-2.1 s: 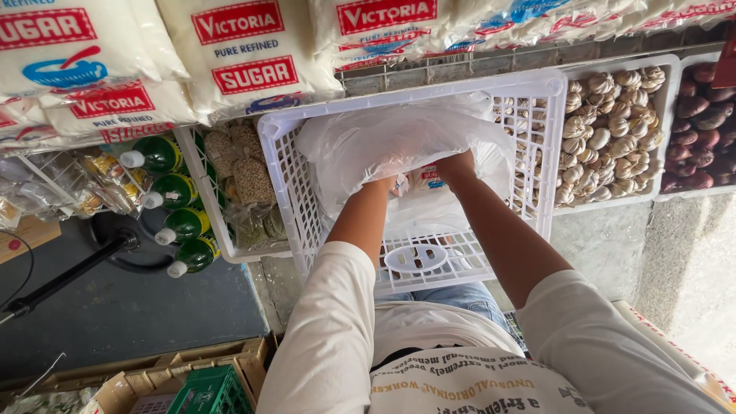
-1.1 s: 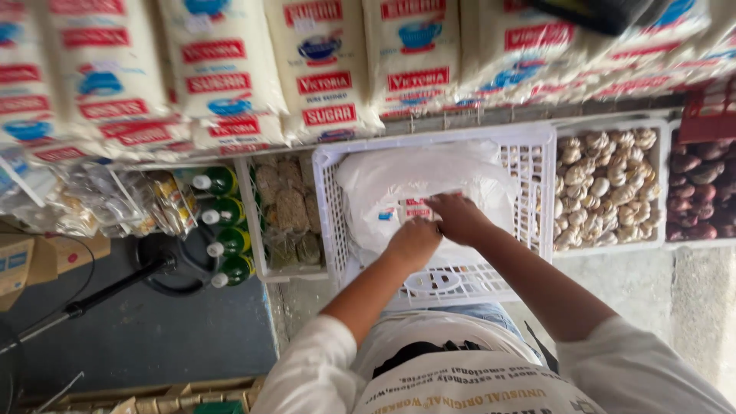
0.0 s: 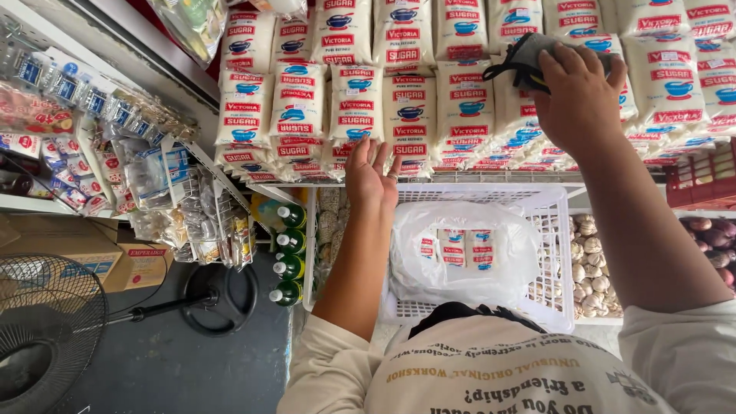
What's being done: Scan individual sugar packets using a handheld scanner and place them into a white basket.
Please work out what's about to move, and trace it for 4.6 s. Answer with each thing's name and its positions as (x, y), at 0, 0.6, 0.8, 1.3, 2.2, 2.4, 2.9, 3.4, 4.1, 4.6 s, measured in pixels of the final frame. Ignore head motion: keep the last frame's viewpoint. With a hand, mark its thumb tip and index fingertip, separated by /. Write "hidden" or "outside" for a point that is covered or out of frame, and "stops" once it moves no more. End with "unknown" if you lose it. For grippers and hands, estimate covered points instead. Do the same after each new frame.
gray cloth with black trim: (535, 60) (530, 58) (533, 57) (534, 56) (508, 56) (470, 90) (463, 176) (546, 154) (499, 158) (445, 173)
Victoria sugar packet: (357, 103) (363, 98) (364, 101) (400, 118) (493, 138) (502, 150) (472, 132) (508, 163) (470, 187) (448, 209)
left hand: (363, 136)/(367, 136) (347, 104)/(367, 119) (356, 106)/(362, 121) (392, 126)/(398, 121) (462, 148)/(483, 115) (436, 121)/(495, 113) (408, 132)/(465, 116) (500, 183)/(494, 134) (440, 171)/(470, 143) (409, 181)/(455, 169)
right hand: (536, 97)/(547, 59) (539, 94)/(543, 63) (537, 94)/(543, 58) (545, 92)/(549, 45) (529, 78)/(523, 36) (497, 120)/(476, 83) (502, 186)/(486, 159) (548, 153)/(530, 136) (508, 182)/(516, 148) (464, 212)/(448, 172)

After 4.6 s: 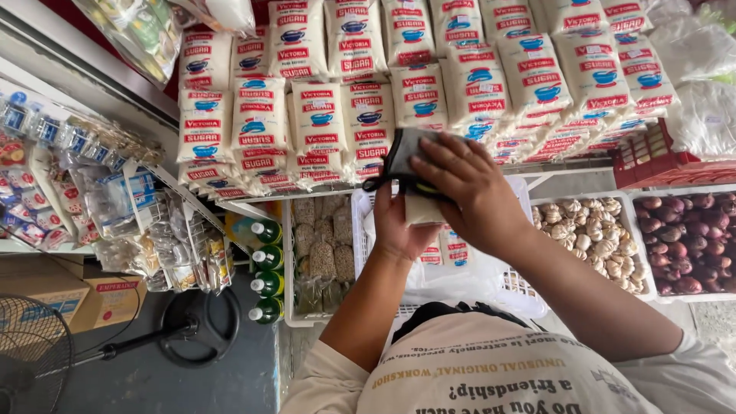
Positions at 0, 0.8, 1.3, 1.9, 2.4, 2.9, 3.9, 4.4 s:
gray cloth with black trim: (414, 161) (483, 83) (477, 46) stops
Victoria sugar packet: (422, 198) (400, 178) (403, 172) (448, 181) (451, 218) (452, 234) (439, 266) (438, 266)
left hand: (382, 174)/(425, 158) (362, 170)/(394, 143) (381, 172)/(386, 145) (439, 214)/(429, 190) (442, 245)/(424, 214) (448, 262)/(431, 239) (442, 257)/(444, 258) (435, 257)/(433, 257)
right hand: (436, 196)/(416, 158) (500, 74)/(497, 58) (443, 156)/(450, 117) (458, 183)/(450, 164) (464, 206)/(455, 191) (462, 231)/(457, 212) (435, 240)/(432, 235) (438, 239)/(436, 232)

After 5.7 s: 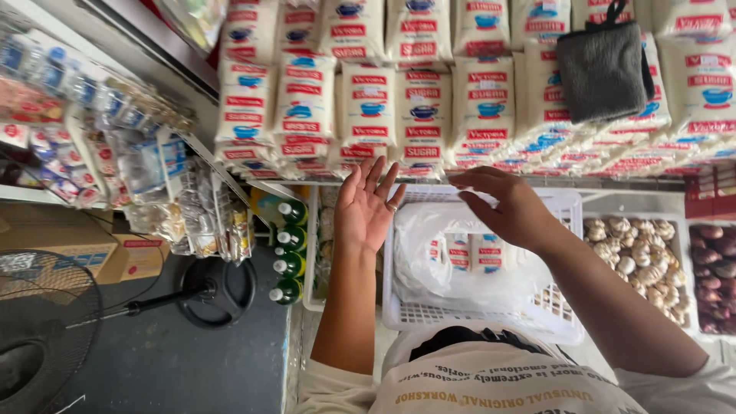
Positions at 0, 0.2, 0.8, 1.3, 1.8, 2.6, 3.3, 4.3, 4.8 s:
gray cloth with black trim: (604, 72) (604, 72) (604, 72) (604, 72) (618, 70) (557, 132) (507, 225) (537, 180) (513, 154)
Victoria sugar packet: (369, 106) (369, 106) (366, 95) (387, 146) (449, 196) (529, 220) (511, 189) (482, 203) (503, 212)
left hand: (356, 171)/(374, 159) (338, 152)/(359, 148) (349, 138)/(365, 140) (361, 147)/(388, 140) (410, 186)/(440, 176) (478, 196)/(508, 181) (441, 187)/(487, 183) (462, 212)/(449, 167) (499, 220)/(462, 168)
right hand: (463, 198)/(452, 180) (409, 163)/(403, 132) (380, 142)/(369, 104) (403, 189)/(390, 157) (538, 111)/(572, 63) (570, 147)/(556, 109) (508, 269)/(494, 240) (552, 179)/(532, 170) (517, 199)/(512, 175)

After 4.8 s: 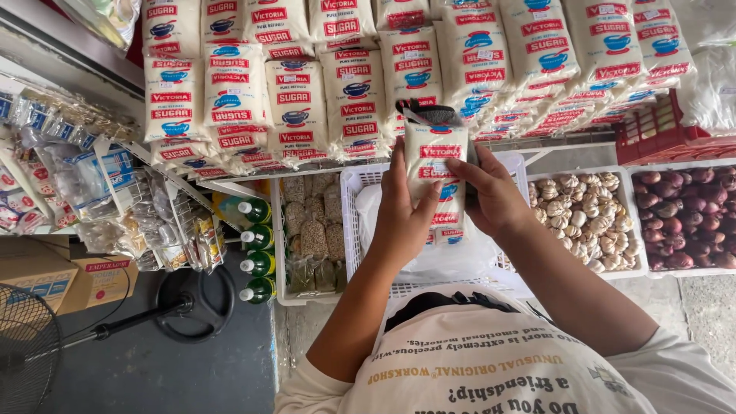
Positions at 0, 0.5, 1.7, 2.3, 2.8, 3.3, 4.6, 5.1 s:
gray cloth with black trim: (443, 117) (433, 161) (458, 128) (518, 55) hidden hidden hidden hidden
Victoria sugar packet: (437, 173) (415, 189) (383, 184) (403, 189) (438, 213) (444, 251) (418, 242) (426, 239)
left hand: (439, 183)/(398, 138) (388, 178)/(415, 153) (355, 180)/(382, 159) (398, 185)/(392, 151) (428, 218)/(416, 194) (438, 258)/(429, 247) (416, 226)/(418, 234) (419, 231)/(415, 239)
right hand: (455, 162)/(450, 140) (452, 175)/(450, 145) (491, 113)/(471, 102) (480, 122)/(472, 111) (448, 217)/(439, 203) (447, 248)/(447, 241) (419, 239)/(420, 223) (432, 247)/(435, 230)

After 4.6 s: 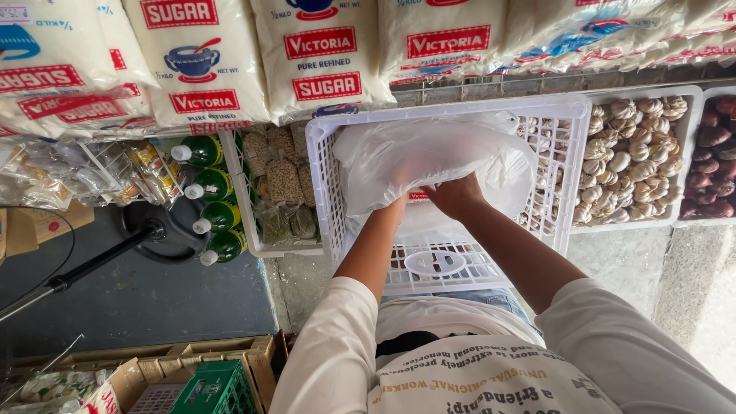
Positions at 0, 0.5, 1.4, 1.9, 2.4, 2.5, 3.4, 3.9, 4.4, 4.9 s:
gray cloth with black trim: hidden hidden outside hidden outside outside outside (107, 53) (177, 39) hidden
Victoria sugar packet: (421, 193) (432, 196) (412, 231) stops
Victoria sugar packet: (48, 48) (48, 48) (48, 48) (48, 48) outside outside (145, 118) (191, 152) (244, 146) (276, 145)
left hand: (422, 167)/(422, 171) (425, 179)/(418, 179) (55, 121)/(84, 82) (40, 95)/(73, 62) outside/(46, 25) (20, 47)/(88, 30) (154, 133)/(186, 83) (167, 146)/(226, 83) (213, 130)/(261, 80) (179, 138)/(257, 70)
right hand: (423, 182)/(427, 159) (439, 201)/(446, 175) outside unknown

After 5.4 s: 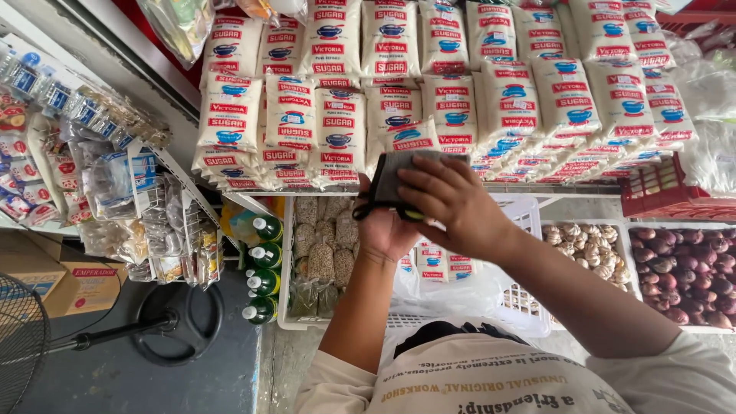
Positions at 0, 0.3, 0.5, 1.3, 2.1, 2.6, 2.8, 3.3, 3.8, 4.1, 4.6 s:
gray cloth with black trim: (400, 184) (422, 195) (430, 203) (511, 171) (430, 213) (506, 222) (492, 230) (546, 143) (554, 142) stops
Victoria sugar packet: (408, 155) (431, 179) (440, 187) (467, 219) (447, 208) (478, 221) (462, 231) (444, 233) (444, 249) (450, 268) (443, 291)
left hand: (359, 176)/(402, 161) (363, 179)/(427, 172) (373, 184)/(439, 184) (427, 217)/(447, 196) (377, 212)/(435, 200) (429, 238)/(426, 235) (427, 235)/(443, 227) (412, 231)/(413, 219) (422, 241)/(422, 228) (440, 253)/(438, 244) (433, 288)/(433, 279)
right hand: (417, 219)/(402, 186) (447, 228)/(422, 201) (457, 232)/(435, 205) (501, 189)/(506, 164) (432, 255)/(440, 208) (494, 219)/(498, 205) (488, 230)/(490, 214) (543, 138)/(548, 104) (506, 151)/(513, 119) (468, 258)/(454, 243) (453, 282)/(450, 273)

